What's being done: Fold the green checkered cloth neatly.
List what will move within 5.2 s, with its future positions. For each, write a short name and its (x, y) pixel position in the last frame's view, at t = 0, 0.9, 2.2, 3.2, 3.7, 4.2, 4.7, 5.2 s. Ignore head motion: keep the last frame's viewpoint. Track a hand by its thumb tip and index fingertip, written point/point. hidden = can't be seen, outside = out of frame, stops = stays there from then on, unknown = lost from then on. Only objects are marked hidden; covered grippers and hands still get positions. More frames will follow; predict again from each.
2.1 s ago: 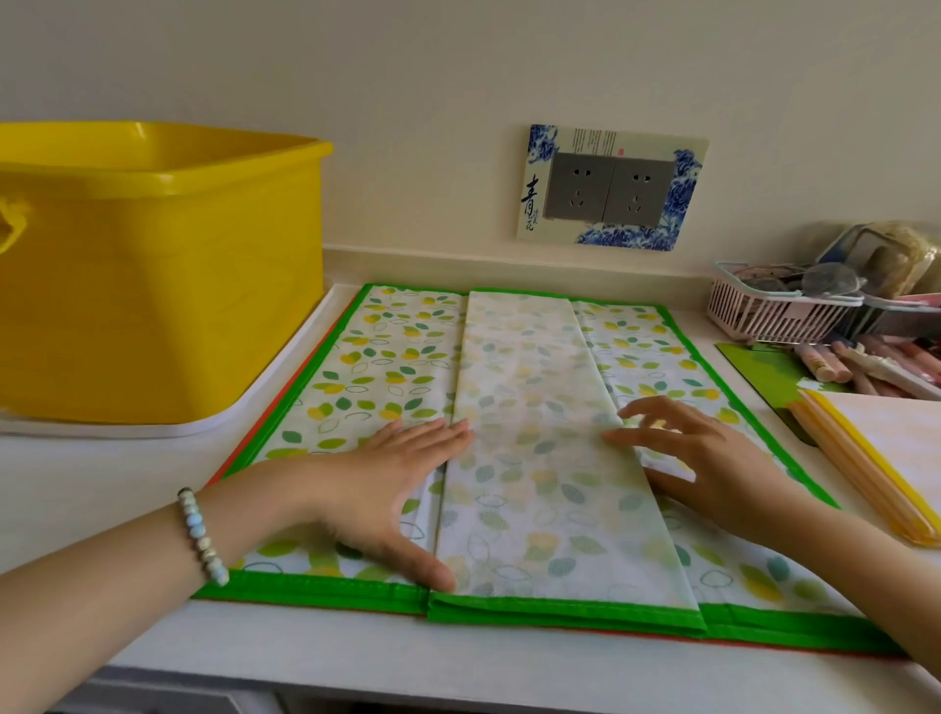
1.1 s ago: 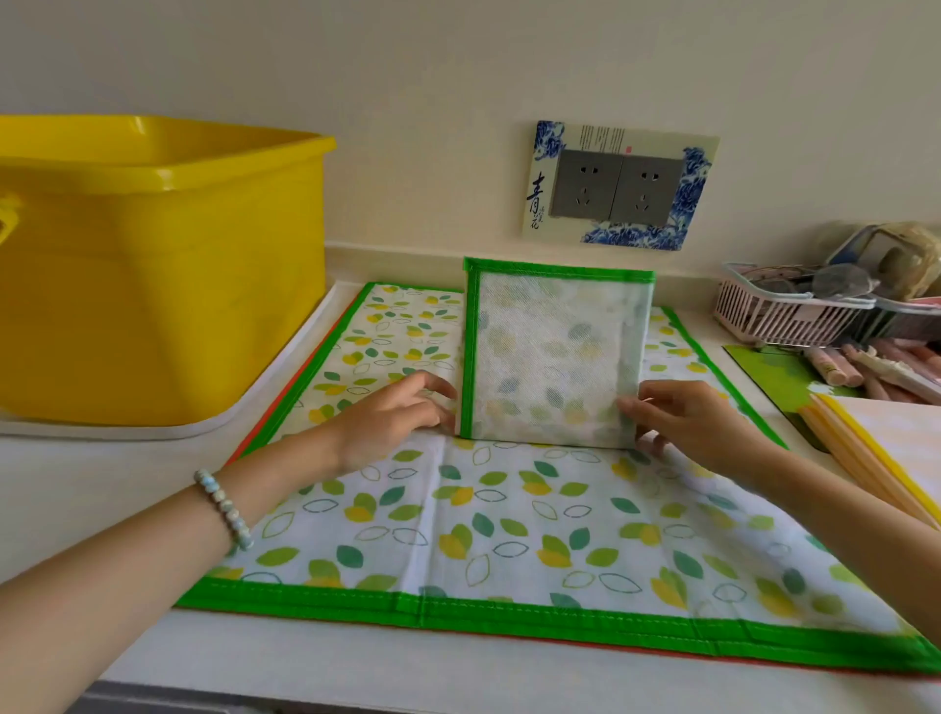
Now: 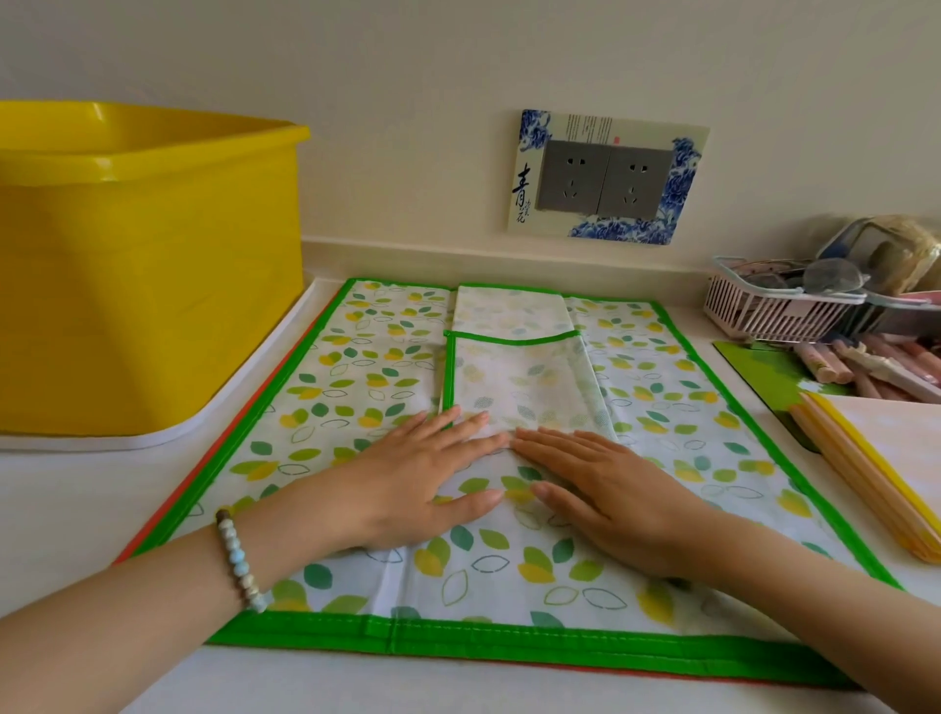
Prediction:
leaf-print cloth with green trim: (518, 368) (521, 369) (530, 469) (518, 380) (522, 388) (509, 391) (512, 394) (517, 396)
left hand: (503, 496)/(520, 426) (510, 461)/(509, 420) (415, 484)/(506, 461) (460, 411)/(440, 398) (485, 369)/(478, 339) (480, 384)/(472, 350) (482, 383)/(473, 353) (492, 360)/(491, 332)
right hand: (535, 484)/(503, 428) (590, 451)/(563, 405) (591, 533)/(547, 464) (578, 392)/(594, 397) (568, 396)/(587, 399) (492, 366)/(491, 339) (533, 380)/(547, 349) (535, 364)/(545, 337)

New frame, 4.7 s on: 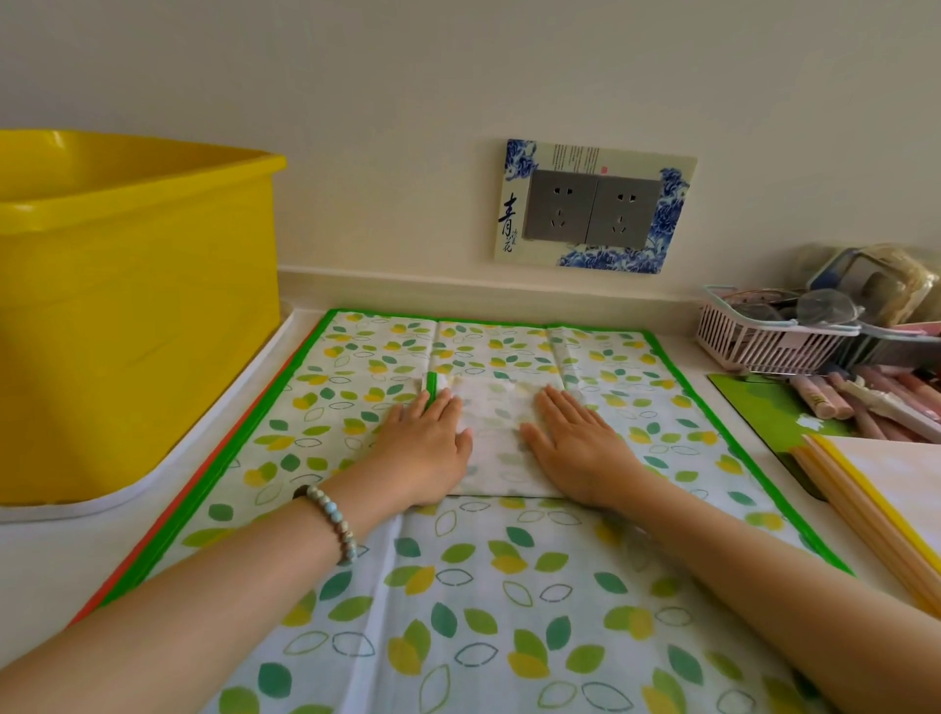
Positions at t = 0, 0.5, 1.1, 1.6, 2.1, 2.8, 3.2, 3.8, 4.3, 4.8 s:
leaf-print cloth with green trim: (500, 436) (505, 438) (502, 440) (511, 431) (516, 432) (497, 432) (501, 432) (512, 430) (566, 378) (848, 383)
left hand: (468, 426)/(458, 391) (479, 400)/(477, 368) (477, 400)/(474, 367) (466, 420)/(415, 367) (462, 421)/(421, 371) (455, 425)/(447, 386) (456, 425)/(446, 387) (463, 428)/(443, 386) (478, 346)/(471, 361) (742, 362)/(741, 370)
right hand: (522, 422)/(537, 386) (524, 404)/(534, 373) (525, 399)/(540, 369) (565, 405)/(571, 410) (559, 413)/(579, 423) (481, 428)/(482, 393) (543, 436)/(557, 399) (562, 427)/(582, 432) (610, 366)/(603, 346) (923, 365)/(885, 345)

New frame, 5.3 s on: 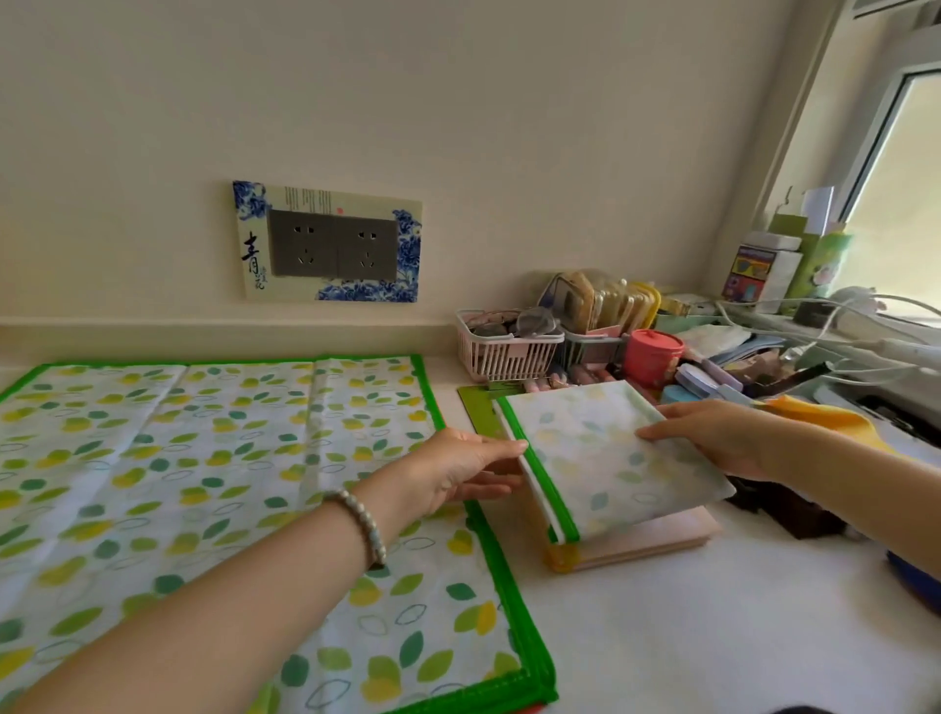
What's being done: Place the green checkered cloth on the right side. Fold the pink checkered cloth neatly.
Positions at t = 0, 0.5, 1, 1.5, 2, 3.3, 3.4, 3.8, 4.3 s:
leaf-print cloth with green trim: (606, 456) (598, 478) (600, 479) (596, 446) stops
leaf-print cloth with green trim: (221, 478) (221, 478) (221, 478) (221, 478) (221, 478) (240, 472) (246, 460) (257, 459) (250, 453)
left hand: (531, 448)/(524, 456) (538, 467)/(529, 482) (513, 458)/(500, 460) (294, 504)/(294, 467) outside/(123, 605) (30, 439)/(37, 450) (55, 412)/(69, 411) (141, 459)/(150, 410) (148, 493)/(157, 449)
right hand: (639, 438)/(636, 428) (636, 462)/(632, 448) (620, 422)/(628, 390) (380, 469)/(385, 416) outside/(147, 654) (253, 421)/(260, 423) (260, 399)/(268, 403) (283, 404)/(289, 410) (206, 442)/(217, 427)

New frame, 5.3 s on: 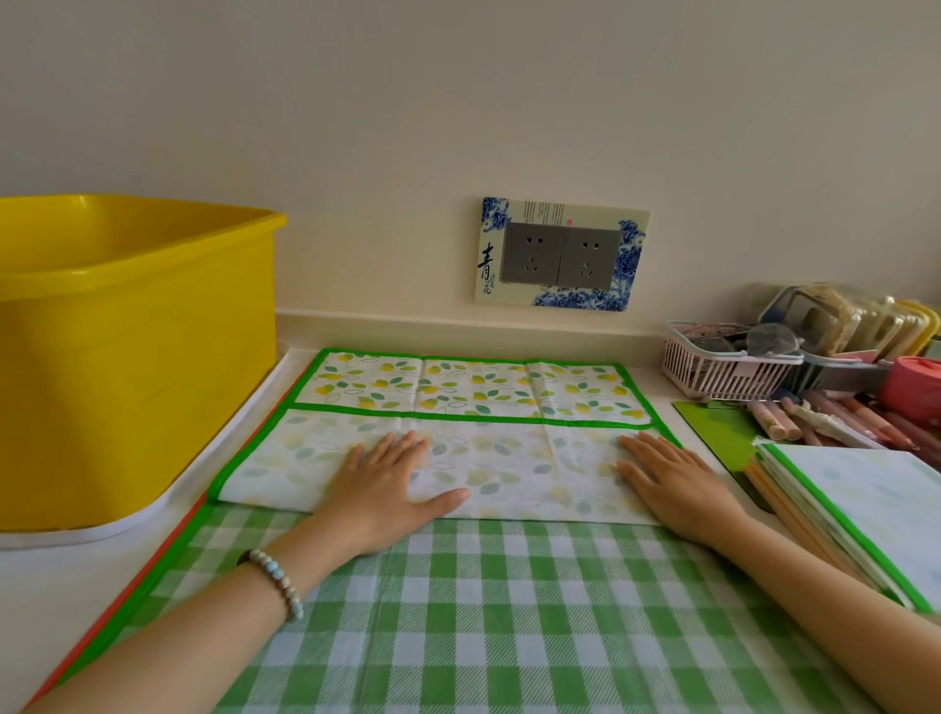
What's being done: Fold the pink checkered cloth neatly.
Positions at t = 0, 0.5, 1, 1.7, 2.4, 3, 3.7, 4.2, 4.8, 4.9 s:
leaf-print cloth with green trim: (482, 439) (477, 435) (467, 440) (474, 436) (480, 470) (487, 472) (476, 473) (469, 469) stops
left hand: (462, 495)/(430, 429) (469, 504)/(443, 435) (366, 505)/(366, 445) (403, 504)/(426, 481) (396, 483)/(388, 508) (438, 431)/(464, 423) (458, 491)/(452, 447) (460, 493)/(446, 445) (477, 515)/(448, 444) (478, 516)/(448, 445)
right hand: (619, 463)/(619, 432) (487, 499)/(478, 454) (492, 503)/(479, 455) (492, 503)/(479, 460) (585, 496)/(583, 528) (555, 432)/(557, 433) (526, 416)/(520, 405) (463, 462)/(458, 433) (608, 466)/(612, 435) (599, 464)/(605, 433)

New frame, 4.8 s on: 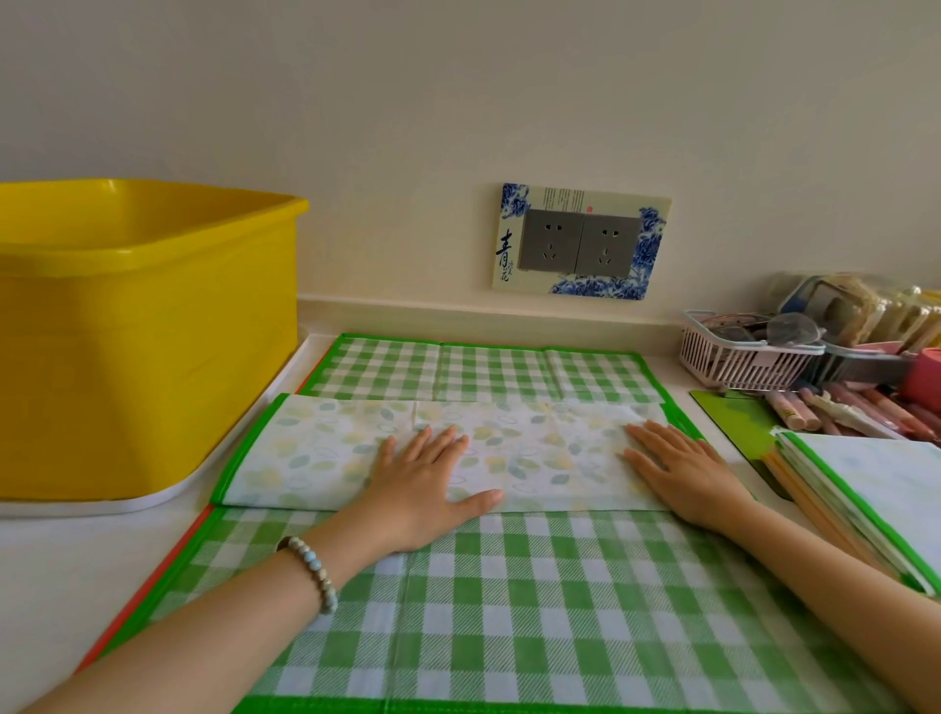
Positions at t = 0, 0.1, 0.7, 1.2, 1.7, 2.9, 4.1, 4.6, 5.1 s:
leaf-print cloth with green trim: (482, 453) (481, 455) (487, 454) (482, 455) (490, 456) (521, 492) (529, 500) (530, 417) (521, 431)
left hand: (499, 494)/(468, 427) (500, 496)/(468, 428) (476, 495)/(472, 438) (392, 477)/(379, 444) (483, 422)/(450, 406) (464, 440)/(433, 399) (439, 683)/(478, 501) (414, 410)/(457, 471) (513, 541)/(516, 478)
right hand: (625, 451)/(629, 422) (617, 449)/(622, 419) (505, 489)/(500, 441) (506, 489)/(497, 442) (509, 480)/(512, 440) (521, 485)/(513, 441) (616, 559)/(573, 521) (588, 441)/(580, 449) (567, 443)/(581, 442)

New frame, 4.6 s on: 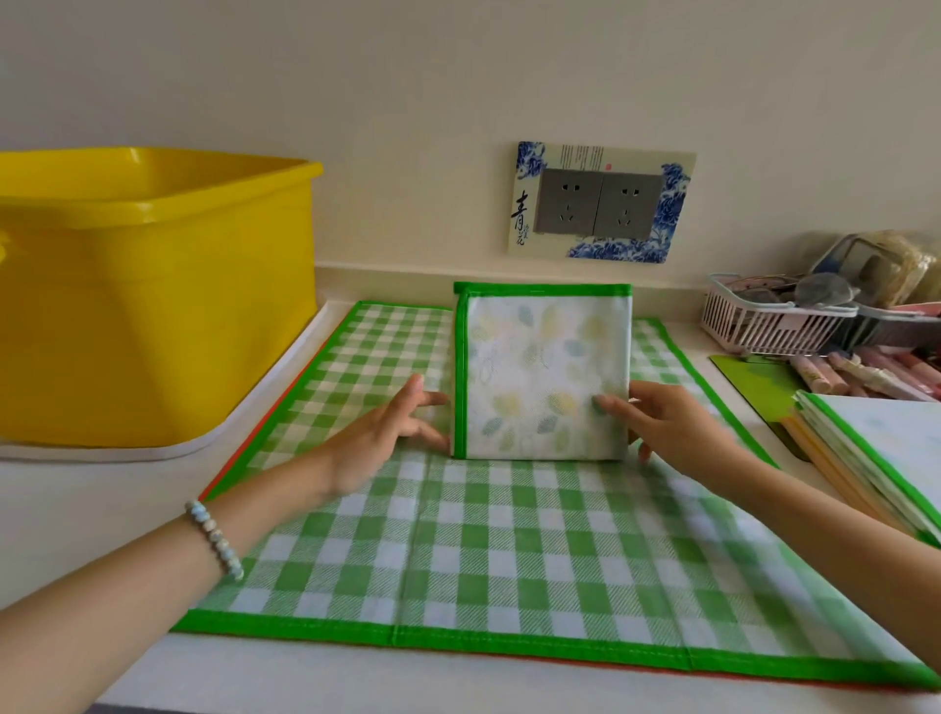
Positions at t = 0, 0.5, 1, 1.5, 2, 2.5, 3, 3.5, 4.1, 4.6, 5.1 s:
leaf-print cloth with green trim: (541, 375) (532, 390) (524, 382) (527, 383) (522, 381) (519, 434) (529, 449) (523, 425) (523, 378) (527, 385) (521, 392)
left hand: (423, 364)/(467, 426) (519, 489)/(526, 434) (522, 508)/(521, 430) (521, 518)/(521, 430) (518, 495)/(511, 420) (414, 457)/(513, 440) (415, 479)/(536, 473) (459, 456)/(486, 431) (473, 404)/(449, 370) (482, 373)/(475, 344) (482, 385)/(479, 358)
right hand: (598, 399)/(590, 407) (578, 403)/(593, 403) (546, 502)/(517, 440) (648, 497)/(607, 450) (588, 437)/(553, 401) (611, 525)/(585, 509) (614, 501)/(547, 460) (595, 471)/(570, 446) (579, 395)/(593, 403) (576, 397)/(595, 384) (492, 379)/(492, 355)

